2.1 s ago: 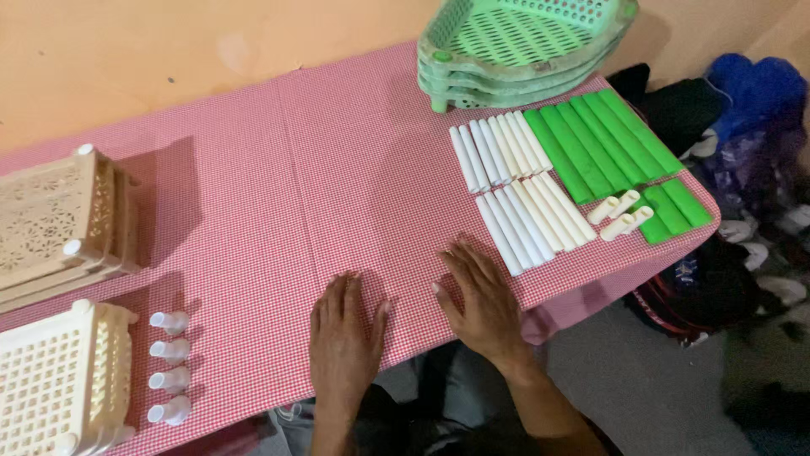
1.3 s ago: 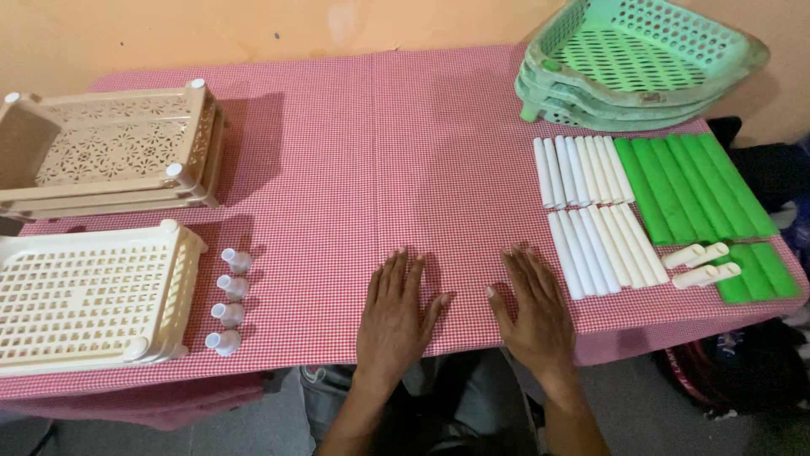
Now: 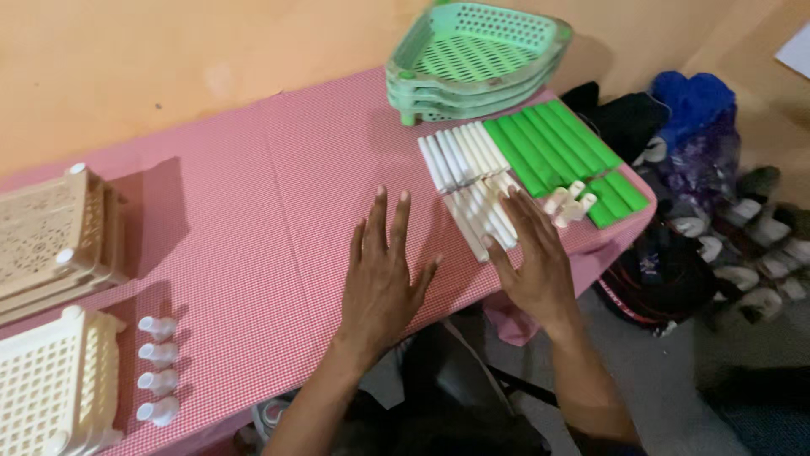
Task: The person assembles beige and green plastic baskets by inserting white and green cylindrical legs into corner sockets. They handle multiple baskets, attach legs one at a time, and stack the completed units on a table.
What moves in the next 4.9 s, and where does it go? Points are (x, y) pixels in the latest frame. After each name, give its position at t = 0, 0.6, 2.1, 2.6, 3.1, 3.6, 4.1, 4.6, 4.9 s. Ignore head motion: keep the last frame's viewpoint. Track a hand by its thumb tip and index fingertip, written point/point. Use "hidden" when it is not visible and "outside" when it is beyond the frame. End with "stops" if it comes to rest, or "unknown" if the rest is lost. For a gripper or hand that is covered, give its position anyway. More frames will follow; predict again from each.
stack of green corner baskets: (476, 61) (476, 61) (442, 64) (385, 83) (287, 108) (260, 141) (264, 171) (251, 176) (256, 176)
left hand: (439, 261)/(400, 200) (456, 143)/(432, 75) (378, 117)/(371, 75) (321, 140)/(309, 97) (212, 170)/(196, 134) (188, 211)/(165, 173) (203, 244)/(151, 203) (165, 241)/(126, 224) (168, 238)/(126, 222)
right hand: (485, 240)/(505, 196) (559, 115)/(604, 57) (514, 54)/(537, 35) (456, 69)/(479, 50) (360, 98)/(393, 70) (344, 132)/(363, 104) (353, 171)/(369, 124) (354, 180)/(374, 128) (357, 191)/(382, 132)

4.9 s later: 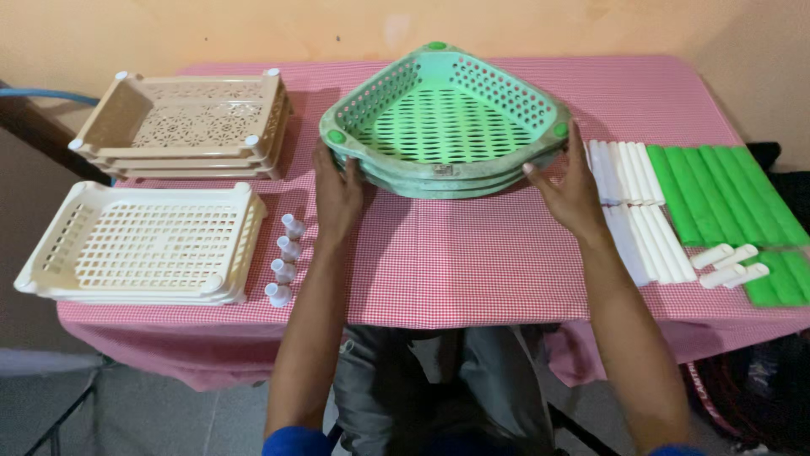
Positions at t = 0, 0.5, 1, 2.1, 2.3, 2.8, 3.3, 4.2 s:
stack of green corner baskets: (444, 124) (444, 124) (444, 105) (442, 97) (455, 90) (465, 95) (467, 112) (456, 220)
left hand: (354, 154)/(326, 128) (363, 158)/(324, 132) (367, 134)/(329, 114) (340, 95)/(335, 96) (350, 111)/(341, 99) (363, 141)/(350, 105) (374, 161)/(346, 124) (377, 216)/(334, 178)
right hand: (526, 170)/(576, 121) (518, 172)/(576, 118) (511, 150)/(571, 97) (553, 82)/(540, 89) (568, 100)/(560, 99) (568, 133)/(578, 97) (574, 136)/(579, 110) (552, 240)/(586, 180)

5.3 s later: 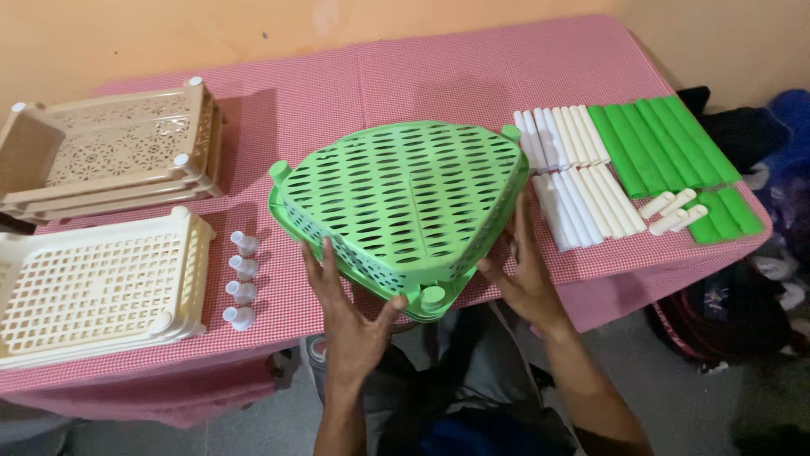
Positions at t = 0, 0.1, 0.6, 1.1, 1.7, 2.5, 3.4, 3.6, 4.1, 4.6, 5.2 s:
stack of green corner baskets: (402, 212) (401, 206) (396, 197) (411, 189) stops
short green plastic leg: (740, 210) (740, 210) (740, 210) (740, 210) (740, 210) (740, 210) (764, 216) (805, 223) (707, 230) (511, 243) (460, 252)
left hand: (413, 302)/(323, 241) (434, 313)/(339, 242) (431, 299)/(338, 226) (441, 307)/(358, 239) (622, 305)/(601, 233) (762, 248)/(780, 217) (771, 245)/(787, 221) (809, 244)/outside (737, 231)/(731, 178) (514, 252)/(496, 199) (440, 266)/(440, 229)
right hand: (480, 265)/(524, 193) (462, 271)/(513, 194) (456, 257)/(504, 186) (454, 258)/(497, 189) (635, 253)/(713, 188) (793, 232)/(801, 212) (775, 240)/(803, 214) (807, 252)/outside (718, 266)/(761, 246) (526, 288)/(542, 261) (471, 270)/(476, 235)

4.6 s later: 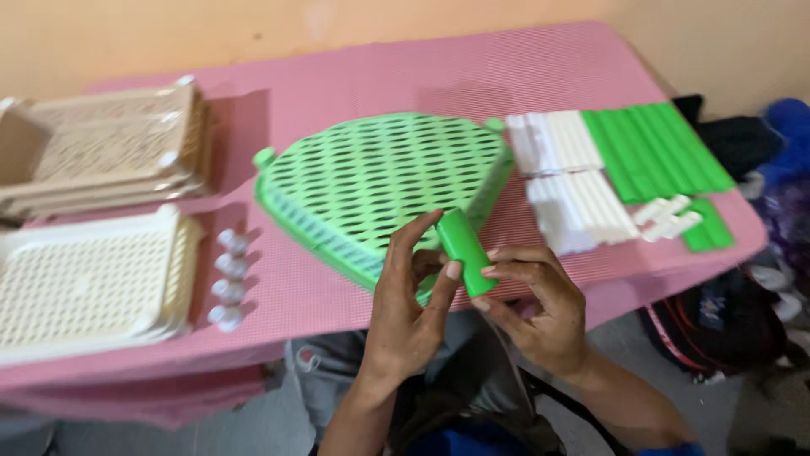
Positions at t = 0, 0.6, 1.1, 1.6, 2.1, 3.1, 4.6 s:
short green plastic leg: (466, 252) (413, 265) (411, 267) (399, 293) (413, 296) (415, 278) (404, 268)
left hand: (459, 266)/(438, 213) (387, 285)/(383, 247) (388, 290)/(382, 255) (409, 309)/(400, 265) (406, 280)/(380, 245) (398, 298)/(391, 262) (381, 282)/(378, 265)
right hand: (478, 299)/(491, 272) (424, 285)/(427, 248) (416, 286)/(413, 250) (411, 308)/(416, 273) (428, 307)/(405, 267) (421, 294)/(413, 269) (409, 282)/(406, 254)

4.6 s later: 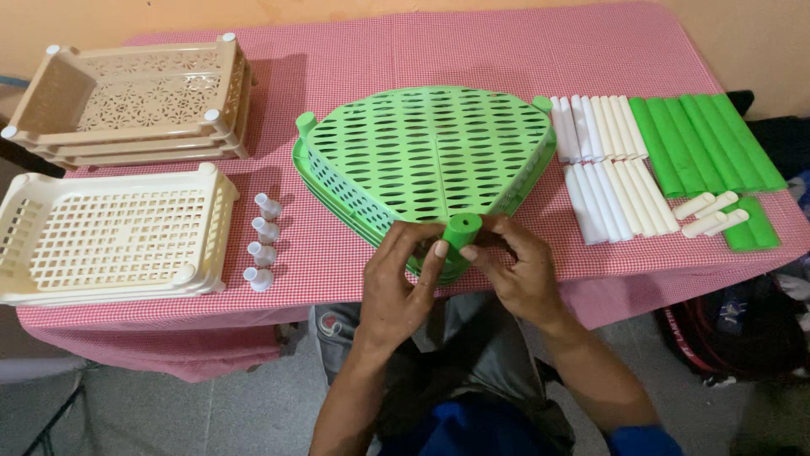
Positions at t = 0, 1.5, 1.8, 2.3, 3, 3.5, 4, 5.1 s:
stack of green corner baskets: (427, 171) (427, 171) (427, 171) (427, 171) (428, 171) (429, 164) (445, 157) (441, 159)
short green plastic leg: (458, 237) (456, 248) (456, 248) (455, 248) (455, 248) (385, 231) (338, 188) (329, 160)
left hand: (443, 244)/(443, 227) (447, 244)/(443, 234) (444, 246)/(441, 238) (442, 249)/(437, 239) (467, 260)/(442, 227) (410, 240)/(384, 206) (368, 208)/(330, 178) (436, 248)/(387, 194)
right hand: (465, 251)/(465, 222) (485, 264)/(469, 234) (478, 261)/(468, 236) (470, 261)/(467, 233) (532, 126)/(552, 93) (539, 144)/(547, 137) (548, 213)/(553, 196) (526, 245)/(539, 205)

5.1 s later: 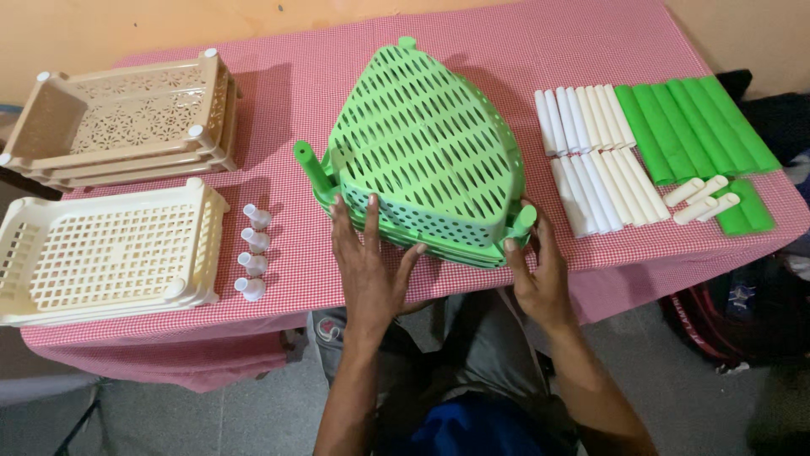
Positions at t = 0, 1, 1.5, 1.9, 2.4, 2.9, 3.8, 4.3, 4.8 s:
stack of green corner baskets: (424, 161) (416, 153) (407, 135) stops
short green plastic leg: (313, 168) (310, 121) (312, 111) stops
short green plastic leg: (753, 205) (753, 205) (753, 205) (753, 205) (753, 205) (753, 205) (753, 205) (763, 203) (785, 213)
left hand: (424, 249)/(370, 198) (458, 279)/(408, 233) (474, 269)/(428, 230) (471, 264)/(459, 241) (450, 259)/(441, 248) (614, 259)/(622, 227) (777, 236)/(775, 214) (767, 234)/(766, 217) (791, 242)/(796, 221)
right hand: (510, 241)/(523, 201) (470, 261)/(479, 227) (511, 258)/(516, 222) (502, 265)/(500, 231) (473, 267)/(467, 235) (653, 239)/(676, 201) (784, 225)/(807, 198) (781, 223)/(801, 202) (787, 229)/outside

